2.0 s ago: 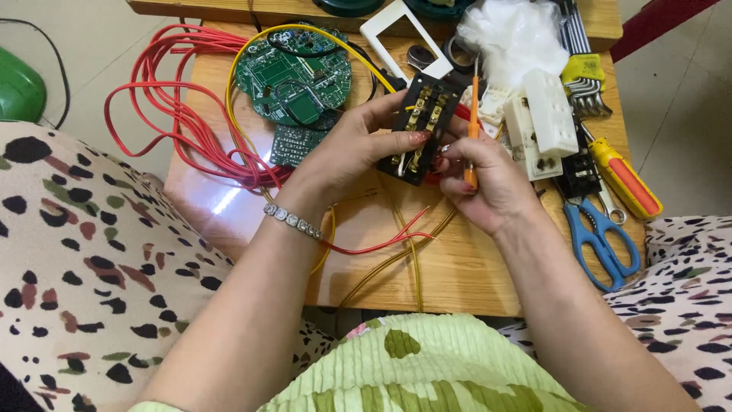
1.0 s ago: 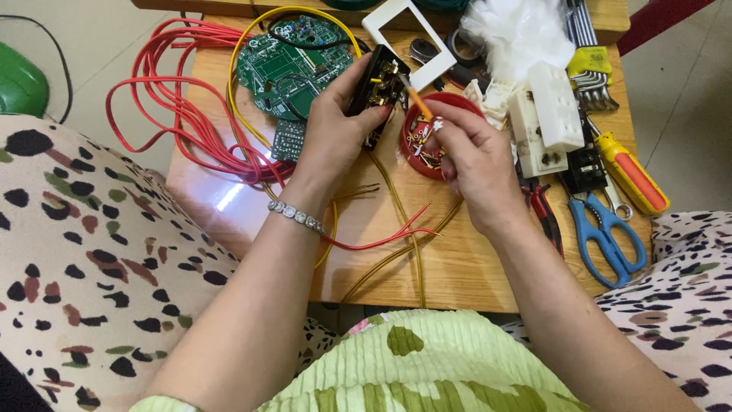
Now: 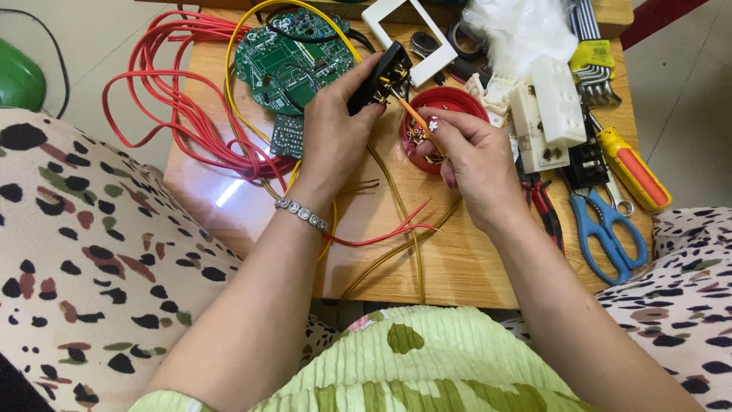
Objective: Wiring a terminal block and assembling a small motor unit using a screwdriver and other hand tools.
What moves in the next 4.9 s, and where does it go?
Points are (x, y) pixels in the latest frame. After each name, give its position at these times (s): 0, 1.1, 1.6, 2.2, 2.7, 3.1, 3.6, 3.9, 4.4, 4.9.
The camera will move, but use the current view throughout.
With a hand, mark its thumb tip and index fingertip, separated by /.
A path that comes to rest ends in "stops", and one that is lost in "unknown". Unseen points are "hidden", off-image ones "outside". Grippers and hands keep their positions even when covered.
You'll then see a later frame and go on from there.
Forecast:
small orange screwdriver: (415, 117) (422, 128) (417, 122) (416, 120) (427, 125) (425, 124) (430, 129) (422, 122) (426, 123) (428, 125)
left hand: (377, 110)/(376, 54) (378, 119)/(389, 66) (373, 121)/(388, 68) (371, 118)/(387, 65) stops
right hand: (437, 127)/(423, 114) (446, 135)/(434, 126) (438, 141)/(429, 123) (435, 142)/(430, 131) (435, 146)/(428, 124) (437, 146)/(430, 125) (435, 150)/(428, 123) (437, 144)/(431, 120) stops

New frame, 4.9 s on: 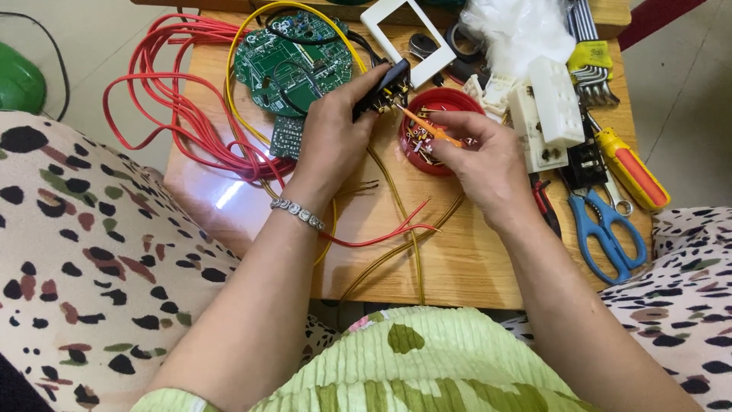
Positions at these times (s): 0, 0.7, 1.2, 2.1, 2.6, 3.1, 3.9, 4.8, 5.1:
black socket terminal block: (384, 88) (386, 89) (398, 89) (415, 109) (418, 110) (410, 94) (396, 84) stops
small orange screwdriver: (428, 126) (416, 124) (463, 102) (459, 110) (492, 99) (450, 113) (423, 114) (423, 113) (413, 121)
left hand: (369, 120)/(386, 62) (370, 119)/(387, 63) (392, 119)/(397, 67) (412, 135)/(413, 72) (410, 133)/(410, 76) (389, 127)/(411, 70) (384, 114)/(394, 57) (389, 119)/(399, 64) (388, 119)/(398, 63)
right hand: (437, 147)/(433, 120) (441, 140)/(427, 129) (453, 121)/(445, 134) (441, 136)/(437, 118) (463, 126)/(461, 100) (457, 116)/(429, 110) (443, 133)/(428, 125) (441, 132)/(429, 124) (432, 137)/(420, 128)

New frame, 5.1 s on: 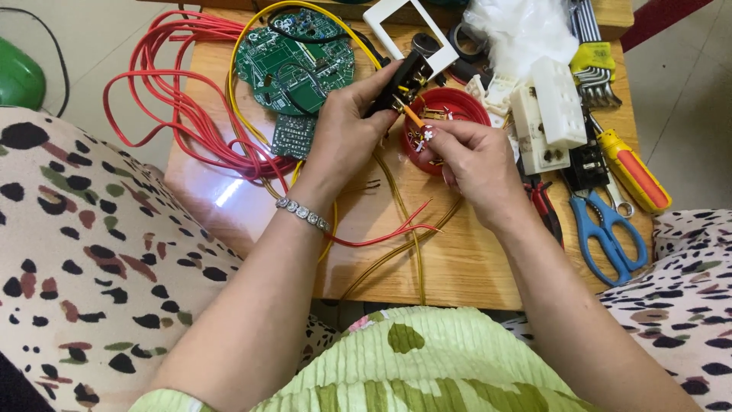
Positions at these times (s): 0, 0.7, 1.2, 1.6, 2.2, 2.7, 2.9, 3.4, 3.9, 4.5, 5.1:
black socket terminal block: (401, 84) (398, 90) (398, 89) (399, 86) (400, 77) (390, 82) (391, 82) (394, 77) (385, 81) (395, 76) (394, 80)
left hand: (389, 117)/(399, 60) (389, 92)/(394, 66) (382, 87)/(385, 70) (388, 89)/(390, 72) (393, 86)/(395, 67) (380, 83)/(380, 66) (380, 84)/(379, 69) (387, 83)/(385, 63) (368, 82)/(368, 65) (385, 87)/(387, 65) (386, 85)/(384, 66)
right hand: (434, 135)/(421, 126) (441, 129)/(428, 121) (436, 131)/(424, 125) (432, 135)/(422, 126) (434, 131)/(420, 130) (435, 129)/(419, 129) (432, 129)/(410, 124) (436, 126)/(406, 122) (436, 129)/(406, 125) (440, 125)/(408, 123) (427, 128)/(413, 121)

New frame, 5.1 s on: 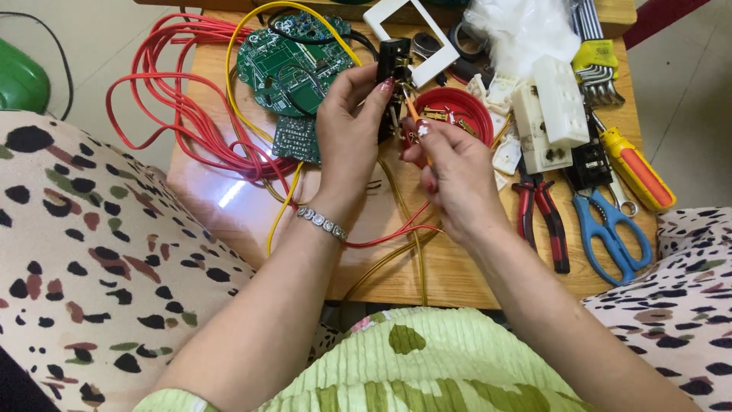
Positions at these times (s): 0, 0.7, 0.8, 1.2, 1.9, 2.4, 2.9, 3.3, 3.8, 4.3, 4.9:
black socket terminal block: (395, 85) (386, 89) (389, 89) (392, 85) (400, 75) (402, 72) (391, 95) (392, 94) (396, 99) (394, 102) (402, 114)
small orange screwdriver: (413, 113) (404, 113) (401, 115) (405, 115) (409, 113) (413, 122) (432, 105) (407, 118) (419, 110) (444, 107) (446, 112)
left hand: (387, 90)/(384, 71) (373, 87)/(373, 74) (376, 89)/(376, 74) (384, 89)/(383, 73) (395, 91)/(389, 73) (392, 91)/(391, 67) (374, 93)/(369, 62) (380, 92)/(373, 65) (385, 96)/(378, 71) (386, 98)/(380, 74) (388, 99)/(398, 80)
right hand: (427, 132)/(413, 125) (420, 132)/(406, 124) (418, 133)/(404, 131) (422, 129)/(404, 131) (420, 136)/(409, 126) (416, 149)/(413, 128) (439, 131)/(432, 113) (417, 142)/(408, 127) (420, 134)/(416, 107) (433, 131)/(426, 128) (435, 128)/(429, 127)

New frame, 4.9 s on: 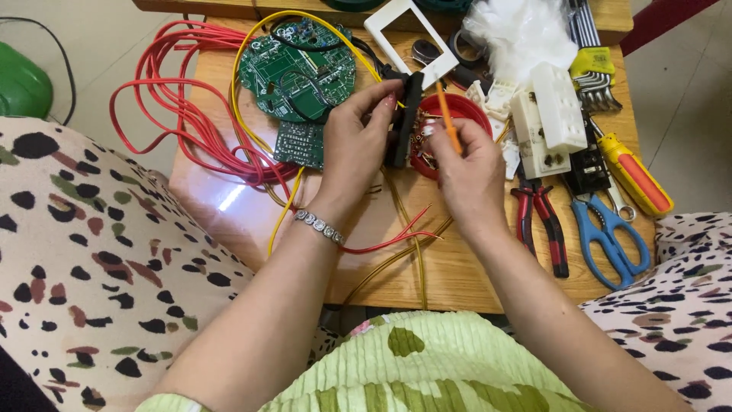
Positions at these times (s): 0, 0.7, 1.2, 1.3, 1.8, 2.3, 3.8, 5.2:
black socket terminal block: (404, 119) (416, 122) (441, 101) (442, 93) (414, 100) (383, 81) (385, 84) (391, 89)
small orange screwdriver: (447, 117) (457, 113) (490, 96) (488, 93) (439, 90) (420, 97) (429, 120) (425, 124)
left hand: (391, 104)/(400, 85) (343, 85)/(339, 66) (404, 91)/(401, 68) (431, 105)/(421, 81) (408, 93)/(413, 80) (362, 75)/(377, 81) (373, 100)/(377, 83) (378, 105)/(382, 85)
right hand: (437, 133)/(431, 132) (440, 140)/(437, 132) (465, 121)/(465, 106) (462, 117)/(464, 102) (449, 121)/(433, 98) (438, 133)/(434, 106) (444, 140)/(439, 120) (444, 151)/(450, 145)

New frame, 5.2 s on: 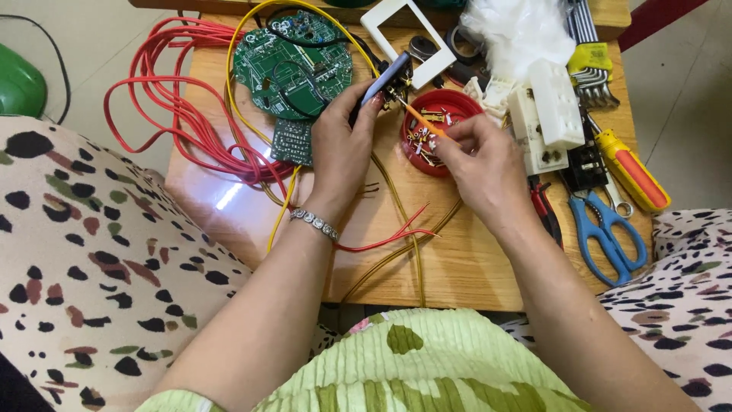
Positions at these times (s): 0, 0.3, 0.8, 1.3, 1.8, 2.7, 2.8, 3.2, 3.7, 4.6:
black socket terminal block: (387, 85) (386, 86) (385, 88) (384, 89) (382, 91) (383, 91) (382, 91) (386, 93) (387, 95) (379, 100)
small orange screwdriver: (422, 120) (427, 128) (430, 130) (431, 130) (430, 134) (432, 133) (432, 132) (435, 137) (428, 129) (412, 141)
left hand: (374, 102)/(378, 81) (373, 104)/(375, 82) (373, 105)/(375, 83) (373, 108)/(377, 86) (373, 110)/(377, 90) (374, 109)/(378, 91) (374, 109)/(378, 90) (378, 110)/(381, 90) (379, 112)/(383, 93) (367, 123)/(373, 102)
right hand: (441, 147)/(447, 141) (428, 155)/(446, 134) (431, 155)/(444, 132) (439, 154)/(449, 135) (438, 155)/(446, 140) (435, 155)/(450, 128) (440, 147)/(446, 139) (441, 158)/(453, 140) (454, 141)/(448, 142) (437, 156)/(424, 172)

